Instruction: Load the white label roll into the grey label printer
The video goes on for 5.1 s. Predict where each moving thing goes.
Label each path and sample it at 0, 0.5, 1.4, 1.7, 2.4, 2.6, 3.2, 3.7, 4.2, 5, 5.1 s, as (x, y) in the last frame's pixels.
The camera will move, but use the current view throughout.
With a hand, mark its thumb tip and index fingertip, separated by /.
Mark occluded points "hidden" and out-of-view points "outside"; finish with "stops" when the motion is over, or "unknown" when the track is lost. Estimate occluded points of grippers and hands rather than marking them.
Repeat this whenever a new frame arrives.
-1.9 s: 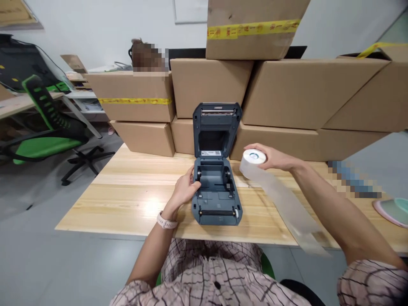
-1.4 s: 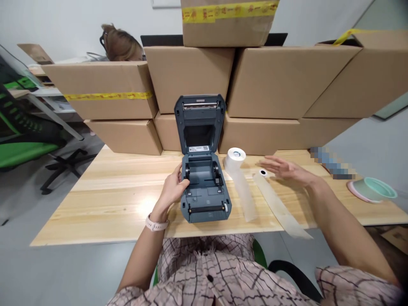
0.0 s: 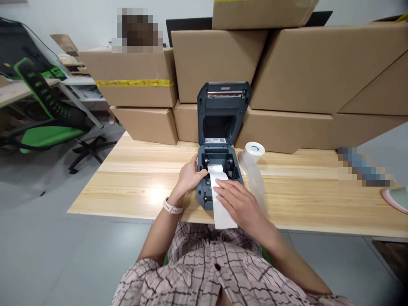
small white label roll: (216, 170) (218, 171) hidden hidden hidden hidden (221, 172) (221, 172) (217, 170) (298, 174) (286, 174)
grey label printer with hinged lid: (220, 153) (220, 153) (222, 174) (221, 174) (222, 175) (222, 175) (228, 169) (221, 152) stops
left hand: (206, 170)/(204, 154) (209, 169)/(203, 153) (205, 177)/(192, 155) (214, 186)/(195, 164) (226, 215)/(225, 231) (224, 217)/(222, 233) (188, 161)/(188, 159) (213, 168)/(201, 146) (206, 172)/(203, 145) (208, 171)/(206, 147) (207, 171)/(206, 148)
right hand: (219, 198)/(210, 190) (220, 215)/(209, 203) (241, 194)/(224, 177) (236, 194)/(226, 176) (238, 200)/(225, 183) (230, 190)/(222, 184) (244, 192)/(249, 149) (225, 133)/(218, 128) (218, 167)/(215, 171) (290, 180)/(290, 173) (278, 179)/(276, 173)

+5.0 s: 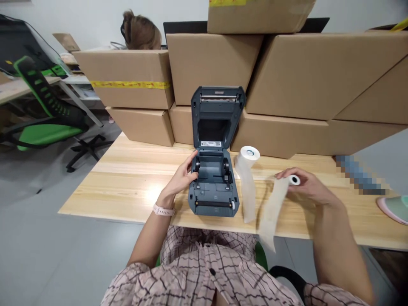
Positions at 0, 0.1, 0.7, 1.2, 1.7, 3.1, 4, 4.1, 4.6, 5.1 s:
large white label roll: (247, 159) (247, 159) (249, 159) (212, 165) (210, 170) (212, 169) (212, 169) hidden hidden hidden
small white label roll: (291, 180) (280, 179) (273, 178) stops
grey label printer with hinged lid: (214, 156) (214, 156) (214, 156) (214, 156) (214, 156) (214, 156) (216, 161) (217, 172) (215, 178) (214, 180)
left hand: (201, 174)/(200, 150) (200, 174)/(200, 151) (199, 175)/(199, 149) (199, 176)/(197, 149) (198, 176)/(198, 149) (199, 174)/(201, 153) (196, 199)/(181, 174) (183, 196)/(173, 171) (203, 197)/(185, 173) (200, 222)/(198, 232)
right hand: (284, 186)/(284, 179) (272, 184)/(271, 178) (249, 166)/(241, 150) (218, 178)/(211, 158) (206, 179)/(204, 163) (206, 230)/(201, 199) (249, 137)/(238, 107) (245, 192)/(235, 148) (225, 224)/(223, 194) (229, 215)/(224, 197)

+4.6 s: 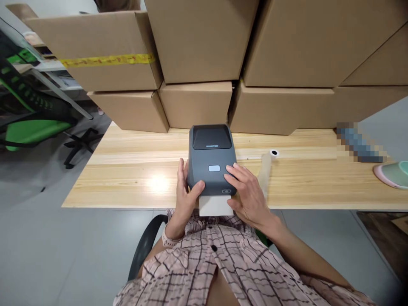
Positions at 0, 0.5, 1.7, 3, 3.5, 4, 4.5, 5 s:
large white label roll: hidden hidden hidden (210, 151) (225, 131) (253, 137) stops
small white label roll: (273, 155) (273, 155) (273, 155) (273, 155) (273, 155) (273, 155) (273, 153) (213, 150)
grey label printer with hinged lid: (213, 160) (212, 161) (213, 161) (211, 137) stops
left hand: (202, 179)/(183, 158) (202, 203)/(200, 212) (192, 192)/(185, 169) (193, 159)/(197, 144) stops
right hand: (226, 202)/(223, 175) (229, 194)/(223, 177) (240, 193)/(239, 162) (213, 160)/(188, 137) (239, 147)/(203, 117) (253, 145)/(245, 126) (273, 162)/(265, 148) (213, 156)/(205, 146)

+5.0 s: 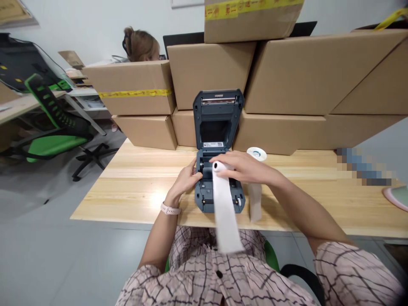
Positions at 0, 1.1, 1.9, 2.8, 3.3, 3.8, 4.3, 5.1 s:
grey label printer with hinged lid: (219, 156) (219, 156) (219, 156) (218, 155) (220, 177) (219, 179) (219, 179) (220, 166)
left hand: (200, 175)/(204, 159) (207, 173)/(204, 158) (208, 173)/(203, 157) (194, 169)/(184, 157) (213, 189)/(195, 166) (200, 206)/(198, 205) (222, 223)/(220, 238) (204, 171)/(199, 154)
right hand: (219, 173)/(212, 164) (219, 206)/(209, 197) (219, 230)/(211, 202) (265, 84)/(233, 87) (241, 207)/(230, 189) (236, 201)/(228, 187) (228, 199)/(220, 185) (233, 143)/(226, 112)

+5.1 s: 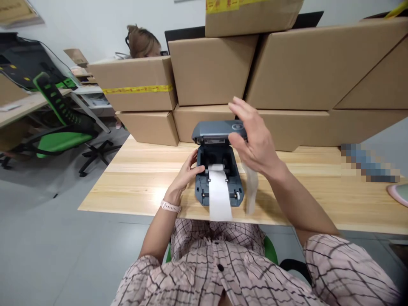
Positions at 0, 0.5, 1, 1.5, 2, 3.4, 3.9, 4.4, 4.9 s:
large white label roll: (254, 154) (254, 154) (254, 154) (254, 154) (254, 154) (216, 162) stops
small white label roll: (216, 168) (216, 168) (215, 169) (219, 168) (283, 170) hidden (276, 170) stops
grey label printer with hinged lid: (219, 160) (218, 150) stops
left hand: (204, 165)/(200, 149) (209, 167)/(201, 148) (204, 167)/(191, 146) (203, 168)/(190, 146) (204, 167)/(192, 147) (202, 167)/(191, 147) (203, 167)/(193, 147) (203, 166)/(198, 149) (203, 166)/(201, 151)
right hand: (231, 136)/(224, 106) (224, 114)/(217, 111) (216, 164)/(209, 167) (224, 173)/(209, 165) (277, 161)/(273, 158) (209, 174)/(207, 159) (217, 208)/(208, 192) (210, 211)/(206, 191) (205, 210)/(205, 192)

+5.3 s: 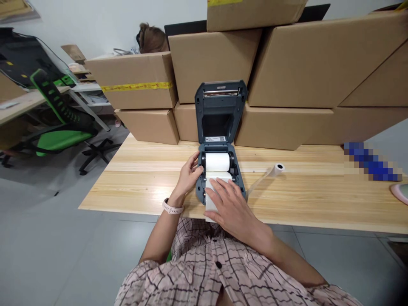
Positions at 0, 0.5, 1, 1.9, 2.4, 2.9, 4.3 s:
grey label printer with hinged lid: (219, 149) (219, 149) (220, 168) (220, 171) (220, 171) (220, 172) (220, 149)
left hand: (204, 164)/(201, 150) (215, 193)/(195, 169) (190, 183)/(181, 163) (203, 207)/(201, 214) (212, 209)/(206, 225) (198, 193)/(194, 174) (202, 169)/(200, 149)
right hand: (203, 212)/(204, 190) (259, 94)/(258, 78) (247, 188)/(229, 170) (244, 198)/(230, 186) (223, 200)/(218, 180) (241, 201)/(241, 175) (214, 170)/(200, 147)

